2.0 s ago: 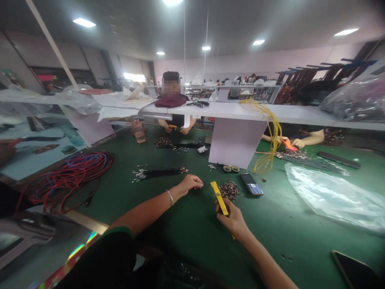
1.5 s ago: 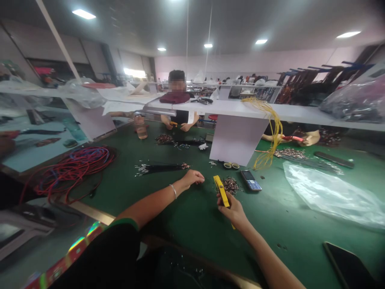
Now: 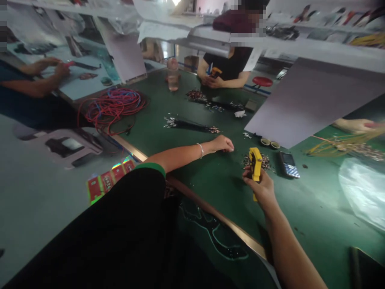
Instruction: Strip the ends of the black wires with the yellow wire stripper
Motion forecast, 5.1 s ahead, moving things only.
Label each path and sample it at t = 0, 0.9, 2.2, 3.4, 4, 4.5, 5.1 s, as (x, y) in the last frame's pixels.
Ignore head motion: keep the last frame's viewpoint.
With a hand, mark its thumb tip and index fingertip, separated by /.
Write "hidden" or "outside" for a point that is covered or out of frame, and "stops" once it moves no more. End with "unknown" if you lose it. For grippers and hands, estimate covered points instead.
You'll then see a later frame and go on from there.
yellow and black wire stripper: (256, 169) (250, 170) (229, 176) (225, 174) (225, 175) (225, 174) (223, 171)
right hand: (244, 177)/(247, 169) (241, 179)/(243, 172) (232, 184)/(230, 171) (231, 185)/(226, 172) (231, 185)/(227, 172) (230, 184)/(227, 172) (227, 181)/(228, 169)

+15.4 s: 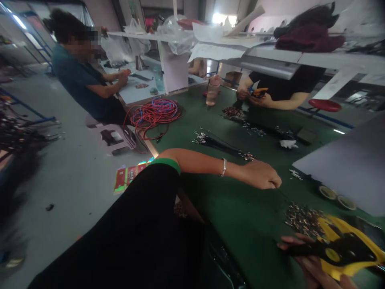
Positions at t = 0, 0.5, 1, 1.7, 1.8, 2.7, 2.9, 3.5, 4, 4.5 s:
yellow and black wire stripper: hidden hidden hidden (336, 243) (333, 241) (335, 246) (333, 245) (321, 241) (320, 243) (322, 245)
single thin black wire: (282, 191) hidden hidden (317, 200) (316, 199) (311, 198) (311, 198) (306, 201) stops
left hand: (273, 187)/(274, 191) (244, 144)/(246, 147) (248, 151)/(251, 153) (315, 199)/(313, 199) (314, 198)/(312, 198) (306, 194)/(305, 198) (303, 194)/(304, 199) (302, 198)/(304, 203) (302, 198)/(303, 204) (302, 199)/(301, 204)

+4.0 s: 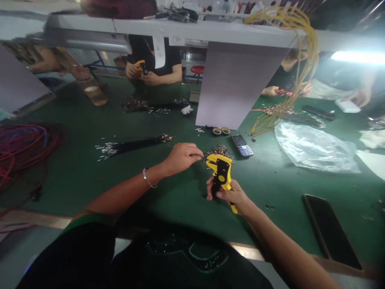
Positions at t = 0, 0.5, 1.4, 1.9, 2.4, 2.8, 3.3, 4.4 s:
right hand: (216, 195)/(209, 183) (216, 194)/(210, 186) (213, 195)/(213, 192) (212, 196)/(213, 191) (213, 196)/(213, 190) stops

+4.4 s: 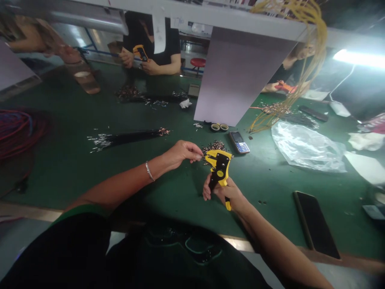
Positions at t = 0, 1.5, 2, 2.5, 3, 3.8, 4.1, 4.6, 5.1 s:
yellow and black wire stripper: (220, 172) (225, 170) (207, 181) (204, 184) stops
single thin black wire: (203, 157) (202, 153) (201, 146) (208, 159) (210, 163) (210, 166) stops
left hand: (203, 158)/(203, 155) (199, 156)/(200, 154) (197, 148)/(198, 147) (204, 158)/(205, 162) (206, 164)/(207, 168) (204, 169)/(206, 174) stops
right hand: (215, 193)/(210, 184) (216, 189)/(215, 182) (211, 188)/(210, 176) (219, 173)/(216, 163) (215, 168)/(210, 168) (215, 167)/(211, 171) stops

